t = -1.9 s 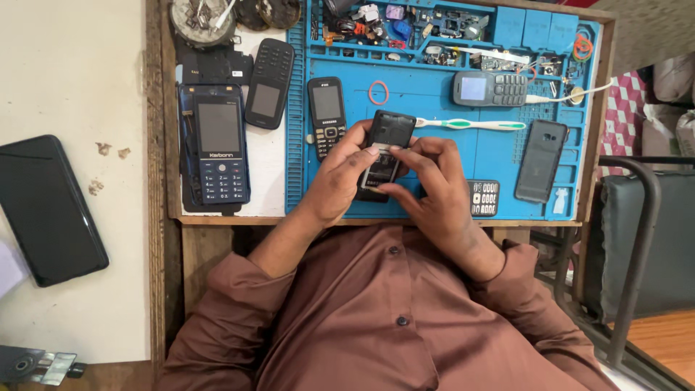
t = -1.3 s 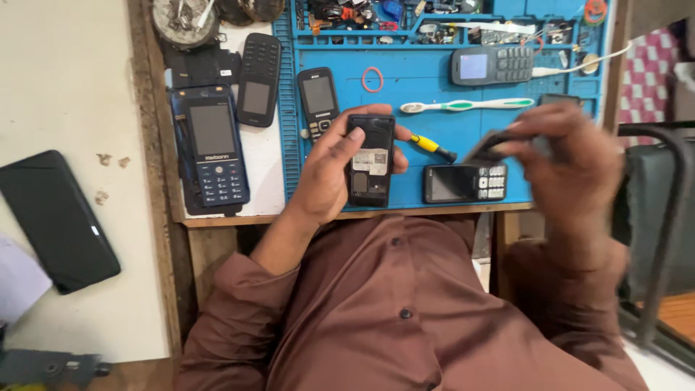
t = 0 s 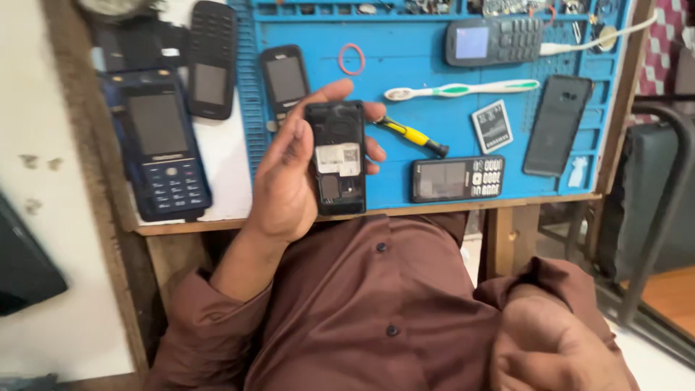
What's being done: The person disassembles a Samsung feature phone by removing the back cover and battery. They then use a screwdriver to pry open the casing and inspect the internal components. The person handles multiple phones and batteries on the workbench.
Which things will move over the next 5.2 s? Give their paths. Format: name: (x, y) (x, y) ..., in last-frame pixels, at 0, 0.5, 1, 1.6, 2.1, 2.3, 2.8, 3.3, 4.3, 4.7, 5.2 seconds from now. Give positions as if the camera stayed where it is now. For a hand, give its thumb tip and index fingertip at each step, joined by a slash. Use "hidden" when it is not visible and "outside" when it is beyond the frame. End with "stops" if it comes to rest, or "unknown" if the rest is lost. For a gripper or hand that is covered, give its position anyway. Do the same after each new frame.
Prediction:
black phone with open back and white label: (339, 159) (359, 156) (358, 153) (351, 153) (349, 163) (347, 163) (348, 161) (356, 158) (358, 150) stops
black Samsung back cover: (557, 125) (557, 125) (557, 125) (557, 125) (557, 125) (557, 125) (574, 118) (408, 145) (374, 149) stops
left hand: (297, 122)/(345, 89) (336, 124)/(371, 98) (337, 122)/(371, 99) (329, 120)/(369, 98) (317, 127)/(371, 104) (318, 122)/(367, 93) (329, 125)/(361, 88) (348, 159)/(353, 88) (367, 180)/(361, 100) (374, 183)/(369, 103) (373, 190)/(367, 101)
right hand: outside (543, 390)/outside (537, 390)/outside outside outside (569, 121)/(636, 95) (559, 118)/(616, 88) (402, 157)/(407, 122) (355, 200)/(375, 133) (357, 203)/(380, 135) (357, 209)/(380, 139)

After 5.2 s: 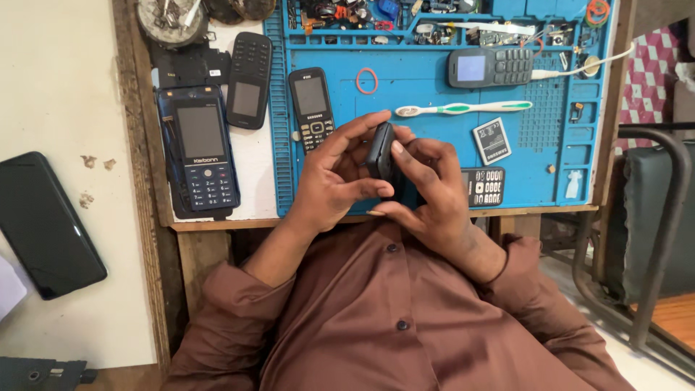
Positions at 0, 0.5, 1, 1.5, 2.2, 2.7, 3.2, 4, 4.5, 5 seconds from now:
black phone with open back and white label: (379, 154) (369, 155) (370, 152) (372, 157) (374, 151) (372, 152) (374, 169) (363, 170) (369, 180) (374, 167)
black Samsung back cover: (389, 157) (380, 154) (378, 152) (376, 155) (377, 151) (394, 146) (534, 99) (560, 151) (556, 150) (552, 149)
left hand: (388, 192)/(384, 115) (357, 158)/(369, 96) (350, 149)/(373, 98) (367, 156)/(378, 106) (378, 154)/(376, 102) (379, 169)/(385, 131) (371, 169)/(387, 144) (363, 171)/(375, 136) (360, 190)/(364, 141) (364, 187)/(380, 134)
right hand: (371, 211)/(394, 147) (410, 179)/(423, 131) (400, 187)/(407, 139) (396, 187)/(409, 143) (400, 180)/(403, 144) (423, 169)/(423, 152) (553, 134)/(543, 128) (528, 167)/(548, 149) unknown

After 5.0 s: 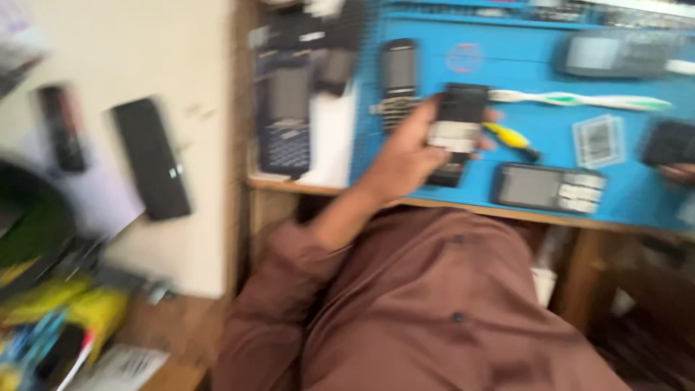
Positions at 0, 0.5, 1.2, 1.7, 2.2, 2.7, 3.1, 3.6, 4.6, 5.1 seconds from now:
black phone with open back and white label: (456, 134) (448, 124) (457, 122) (451, 135) (477, 160) (498, 162) (554, 149) (686, 150) (640, 146) (640, 146)
black Samsung back cover: (671, 144) (685, 141) outside stops
black Samsung phone with silver keys: (548, 188) (548, 188) (548, 188) (548, 188) (548, 188) (548, 188) (548, 188) (548, 188) (548, 188) (528, 162)
left hand: (441, 153)/(469, 99) (430, 154)/(467, 80) (449, 135)/(477, 81) (459, 135)/(455, 69) (482, 165)/(489, 118) (491, 159)/(498, 134) (487, 162)/(493, 136) (487, 181)/(501, 150) (489, 200)/(511, 138) (488, 165)/(495, 137)
right hand: (617, 149)/(680, 113) (655, 159)/outside (662, 132)/outside (428, 198)/(479, 120) (498, 152)/(506, 118) (499, 158)/(495, 121) (574, 140)/(557, 118) (686, 130)/outside (579, 165)/(608, 118) (541, 176)/(544, 149)

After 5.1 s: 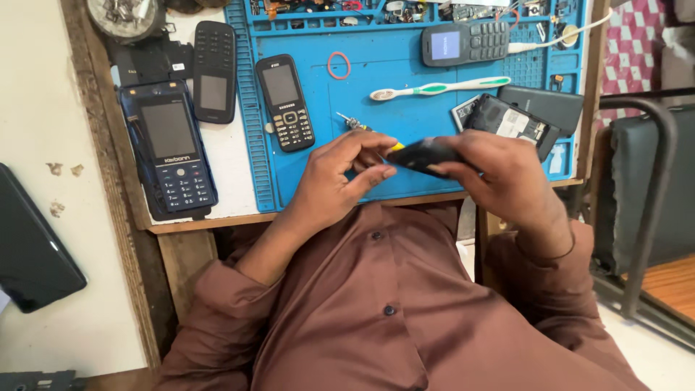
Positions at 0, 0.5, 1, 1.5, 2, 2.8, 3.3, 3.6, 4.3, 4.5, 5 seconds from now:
black phone with open back and white label: (514, 126) (514, 126) (507, 124) (494, 127) (492, 130) hidden hidden (473, 133) stops
Samsung battery: (467, 114) (467, 114) (467, 114) (471, 125) (473, 126) (484, 116) (462, 118) (438, 124) (445, 132) (451, 140) (415, 170)
black Samsung phone with silver keys: (430, 155) (394, 160) (362, 157) (366, 149) (367, 149) (370, 148) (371, 146) (364, 142) (306, 143) (310, 143) (357, 149)
left hand: (393, 170)/(393, 142) (380, 159)/(379, 145) (351, 140)/(344, 147) (352, 134)/(346, 145) (352, 135)/(351, 143) (355, 135)/(353, 141) (355, 137)/(354, 141) (340, 128)/(355, 122) (257, 103)/(347, 98) (259, 106)/(347, 97) (351, 132)/(351, 109)
right hand: (442, 168)/(439, 143) (424, 155)/(392, 142) (472, 140)/(494, 88) (460, 151)/(468, 100) (464, 147)/(477, 110) (473, 131)/(474, 112) (457, 136)/(461, 122) (429, 137)/(433, 129) (432, 154)/(444, 127) (440, 159)/(452, 132) (421, 181)/(421, 179)

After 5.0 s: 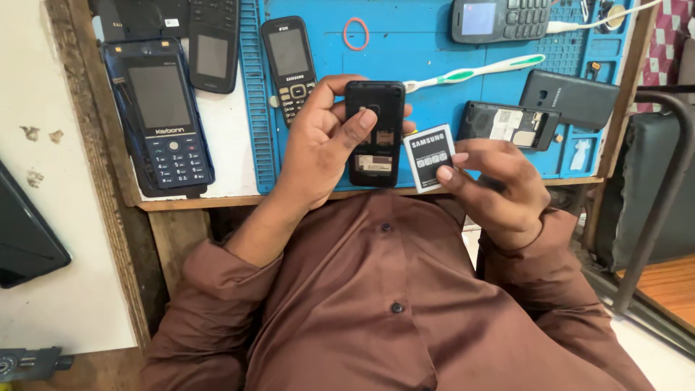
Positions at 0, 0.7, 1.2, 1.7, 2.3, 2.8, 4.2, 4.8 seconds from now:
black phone with open back and white label: (508, 126) (508, 126) (508, 126) (508, 126) (508, 126) (508, 126) (502, 130) (530, 136)
Samsung battery: (431, 159) (383, 159) (382, 160) (383, 163) (485, 105) (465, 111) (477, 80) (477, 80)
black Samsung phone with silver keys: (375, 133) (376, 125) (377, 125) (379, 124) (384, 121) (372, 139) (339, 141) (353, 136)
left hand: (370, 113)/(371, 85) (363, 109)/(378, 74) (365, 106)/(377, 71) (365, 109)/(386, 65) (368, 105)/(388, 75) (357, 95)/(388, 79) (300, 74)/(380, 80) (337, 112)/(365, 62)
right hand: (440, 173)/(442, 171) (395, 175)/(398, 166) (381, 182)/(392, 161) (387, 186)/(386, 156) (499, 106)/(515, 92) (454, 123)/(465, 116) (476, 162)/(499, 111) (447, 186)/(464, 129)

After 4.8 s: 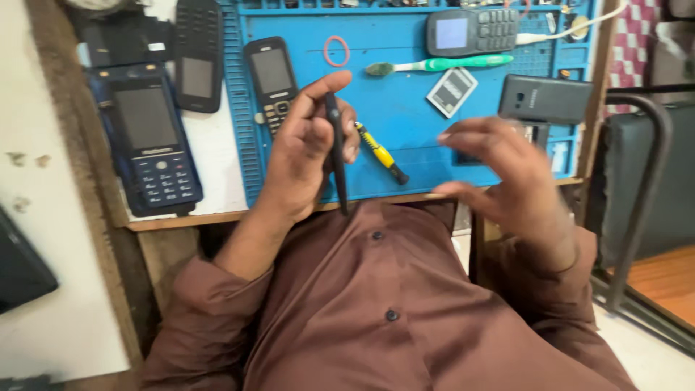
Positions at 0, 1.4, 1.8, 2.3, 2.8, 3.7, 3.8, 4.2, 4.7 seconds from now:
black Samsung phone with silver keys: (337, 152) (359, 151) (367, 141) (369, 133) stops
left hand: (318, 131)/(346, 80) (370, 160)/(344, 71) (383, 170)/(344, 63) (379, 156)/(342, 56) (382, 157)/(337, 57) (385, 165)/(341, 64) (386, 165)/(341, 64) (384, 171)/(342, 66) (386, 175)/(346, 70)
right hand: (431, 195)/(443, 140) (389, 211)/(377, 159) (400, 211)/(388, 157) (409, 205)/(401, 164) (411, 203)/(403, 164) (410, 202)/(398, 164) (409, 202)/(398, 165) (401, 204)/(400, 171) (401, 201)/(405, 157)

